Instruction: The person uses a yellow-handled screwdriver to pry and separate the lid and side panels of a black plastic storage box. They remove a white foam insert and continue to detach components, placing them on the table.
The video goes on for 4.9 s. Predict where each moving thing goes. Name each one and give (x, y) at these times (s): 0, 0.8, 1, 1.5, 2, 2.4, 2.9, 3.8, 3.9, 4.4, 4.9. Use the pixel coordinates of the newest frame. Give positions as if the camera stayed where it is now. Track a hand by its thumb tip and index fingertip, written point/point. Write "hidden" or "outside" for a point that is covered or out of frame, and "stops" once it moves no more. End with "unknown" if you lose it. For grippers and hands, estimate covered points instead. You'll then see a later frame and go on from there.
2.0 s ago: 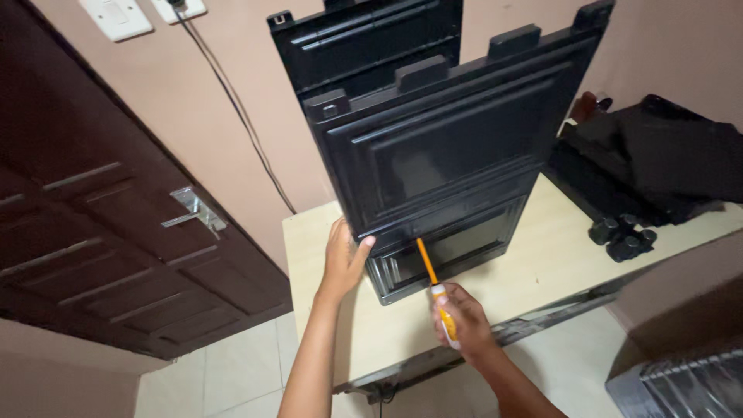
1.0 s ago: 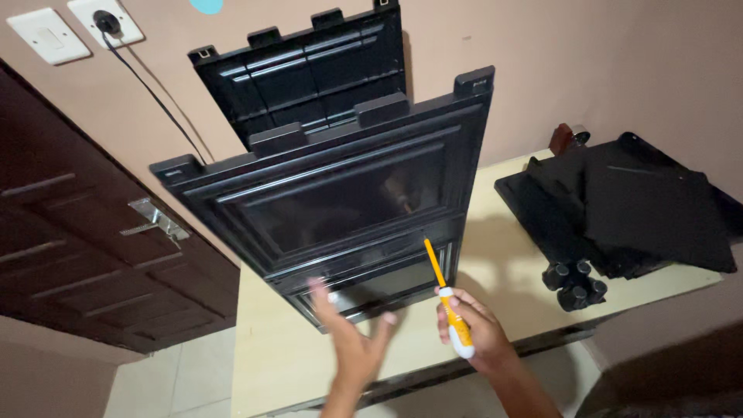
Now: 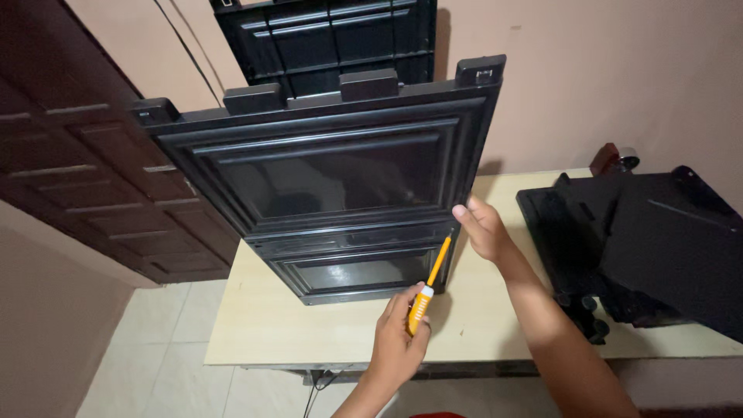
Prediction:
yellow-handled screwdriver: (428, 288) (433, 286) (437, 286) (439, 284) (442, 282) (441, 279) (436, 282) (422, 275) (423, 276) (409, 276) (364, 287)
black plastic side panel: (331, 172) (326, 172) (327, 171) (329, 172) (330, 169) (331, 169) (327, 164) (340, 153) (339, 153) (353, 152) (375, 157)
left hand: (422, 317)/(422, 284) (431, 311)/(431, 276) (438, 311)/(435, 275) (438, 313)/(436, 275) (441, 312)/(438, 274) (439, 313)/(437, 275) (434, 320)/(430, 281) (425, 305)/(418, 271) (427, 305)/(419, 271) (409, 303)/(404, 271) (366, 314)/(362, 280)
right hand: (456, 208)/(442, 196) (456, 211)/(441, 201) (455, 210)/(442, 198) (454, 209)/(441, 196) (456, 208)/(444, 196) (455, 208)/(446, 195) (455, 208)/(446, 191) (455, 202)/(444, 194) (457, 202)/(445, 193) (462, 203)/(453, 184) (462, 249)/(468, 245)

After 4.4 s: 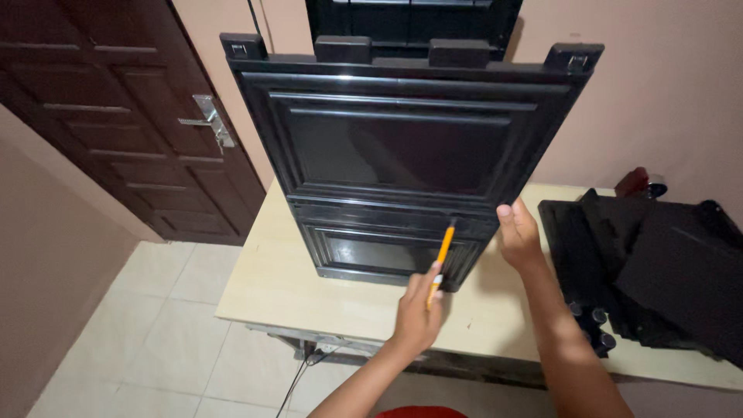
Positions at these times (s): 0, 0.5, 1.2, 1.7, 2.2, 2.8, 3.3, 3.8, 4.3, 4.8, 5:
yellow-handled screwdriver: (440, 267) (392, 272) (397, 283) (368, 283) (359, 270) (346, 265) (374, 288) (468, 277) (457, 276) (456, 292) (495, 322)
black plastic side panel: (401, 142) (420, 150) (440, 153) (446, 144) (466, 143) (463, 142) (446, 142) (434, 141) (421, 144) (430, 119) (424, 114)
left hand: (435, 293)/(436, 262) (390, 298)/(390, 265) (305, 193)/(294, 171) (303, 186)/(308, 168) (307, 189)/(306, 178) (307, 189)/(305, 180) (300, 185)/(306, 172) (291, 175)/(302, 185) (289, 170)/(304, 173) (284, 117)/(298, 123) (280, 110)/(293, 125)
right hand: (503, 206)/(495, 186) (494, 251)/(498, 249) (389, 304)/(396, 292) (371, 304)/(369, 298) (357, 289)/(356, 282) (346, 287)/(348, 281) (374, 309)/(375, 300) (464, 299)/(459, 296) (448, 294)/(446, 288) (450, 314)/(448, 306) (483, 341)/(479, 328)

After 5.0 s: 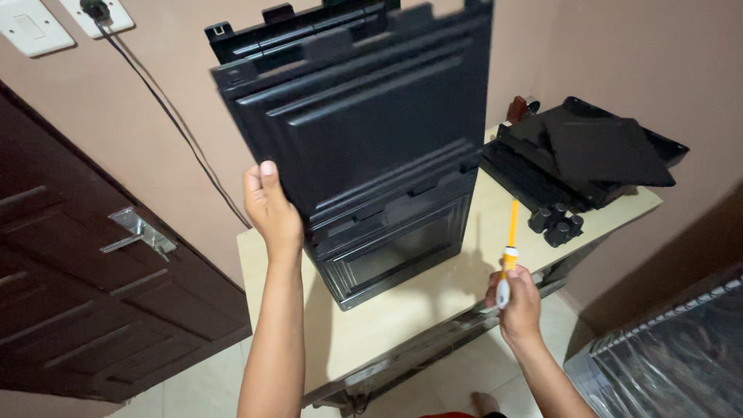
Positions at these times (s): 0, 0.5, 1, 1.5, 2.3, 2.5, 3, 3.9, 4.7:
yellow-handled screwdriver: (511, 252) (605, 274) (645, 288) (717, 291) (664, 229) (662, 221) (677, 217) (723, 190) (647, 231)
black plastic side panel: (369, 122) (407, 168) (508, 259) (578, 218) (645, 159) (656, 154) (636, 155) (644, 144) (622, 147)
black plastic storage box: (392, 246) (392, 246) (392, 246) (392, 246) (392, 246) (392, 246) (392, 246) (421, 174) (417, 175)
left hand: (266, 164)/(278, 174) (288, 189)/(303, 181) (381, 230)/(394, 235) (435, 195)/(421, 178) (462, 192)/(447, 173) (445, 193)/(431, 176) (447, 196)/(429, 179) (455, 196)/(439, 178) (465, 194)/(458, 190)
right hand: (512, 271)/(502, 265) (578, 270)/(573, 271) (623, 314)/(601, 289) (687, 300)/(665, 286) (637, 214)/(636, 215) (636, 203)/(635, 207) (657, 200)/(658, 209) (690, 169)/(692, 173) (605, 199)/(604, 196)

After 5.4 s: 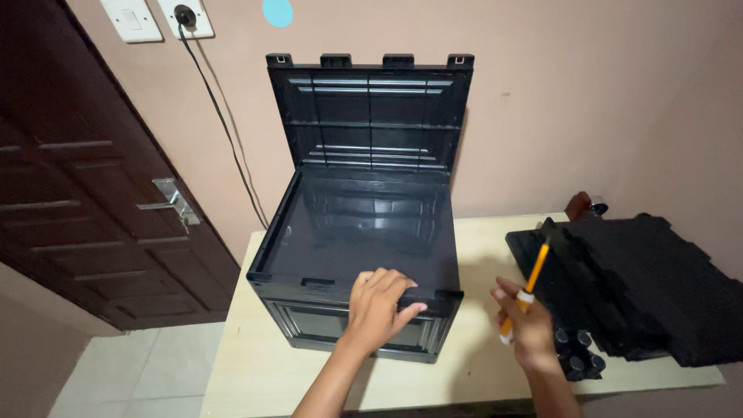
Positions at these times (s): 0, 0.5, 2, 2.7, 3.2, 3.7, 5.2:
yellow-handled screwdriver: (526, 296) (486, 201) (508, 286) (489, 315) (501, 279) (463, 149) (508, 205)
black plastic storage box: (362, 244) (359, 247) (376, 255) (361, 263) (361, 263) (356, 259) (378, 285)
left hand: (423, 308)/(411, 287) (384, 302)/(316, 287) (296, 256)/(286, 219) (280, 255)/(281, 222) (343, 303)/(308, 253) (456, 326)/(386, 291) (304, 299)/(328, 301)
right hand: (498, 296)/(498, 285) (462, 205)/(470, 193) (468, 286)/(480, 285) (444, 312)/(461, 309) (478, 280)/(474, 272) (442, 164)/(429, 164) (489, 216)/(475, 193)

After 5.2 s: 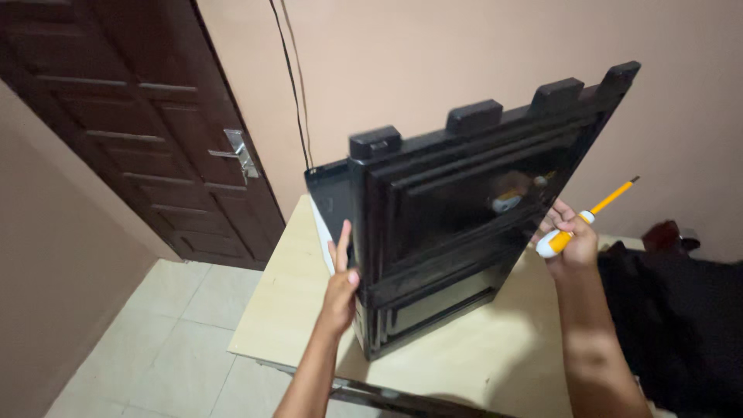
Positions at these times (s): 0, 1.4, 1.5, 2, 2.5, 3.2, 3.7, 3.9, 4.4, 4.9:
yellow-handled screwdriver: (584, 218) (399, 356) (367, 355) (329, 321) (320, 319) (318, 321) (317, 319) stops
black plastic storage box: (424, 273) (393, 271) (395, 268) (387, 266) (388, 273) (397, 270) stops
left hand: (354, 272)/(375, 278) (316, 241)/(319, 227) (317, 239)/(317, 229) (308, 240)/(310, 229) (310, 244)/(310, 234) (315, 248)/(316, 238) (314, 249)/(319, 235) (314, 249)/(319, 237) (319, 247)/(321, 237) (322, 245)/(325, 233)
right hand: (558, 226)/(546, 198) (381, 355)/(377, 354) (349, 363)/(347, 361) (323, 338)/(320, 328) (316, 330)/(311, 326) (311, 328)/(310, 330) (312, 327)/(305, 331) (312, 328)/(304, 331) (314, 323)/(306, 327) (312, 320)/(307, 323)

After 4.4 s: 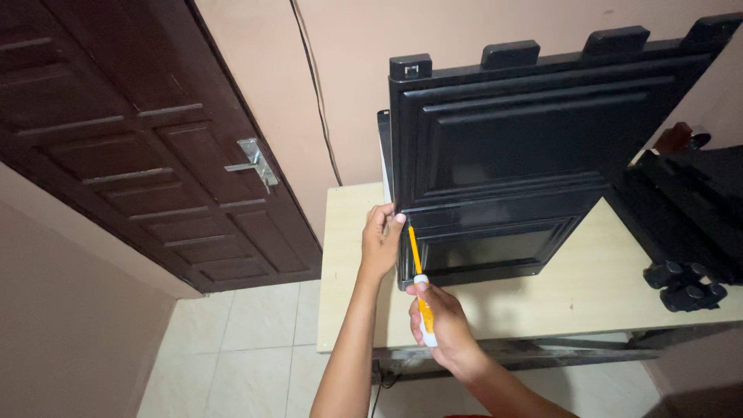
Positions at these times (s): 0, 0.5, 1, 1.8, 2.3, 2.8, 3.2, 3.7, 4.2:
yellow-handled screwdriver: (420, 281) (419, 279) (418, 279) (423, 280) (426, 280) (423, 277) (434, 275) (442, 270) (451, 267)
right hand: (422, 285)/(410, 293) (418, 284)/(408, 290) (417, 284)/(407, 291) (425, 284)/(413, 292) (424, 286)/(417, 293) (429, 279)/(411, 289) (440, 276)/(421, 287) (447, 273)/(431, 284) (457, 271)/(439, 281)

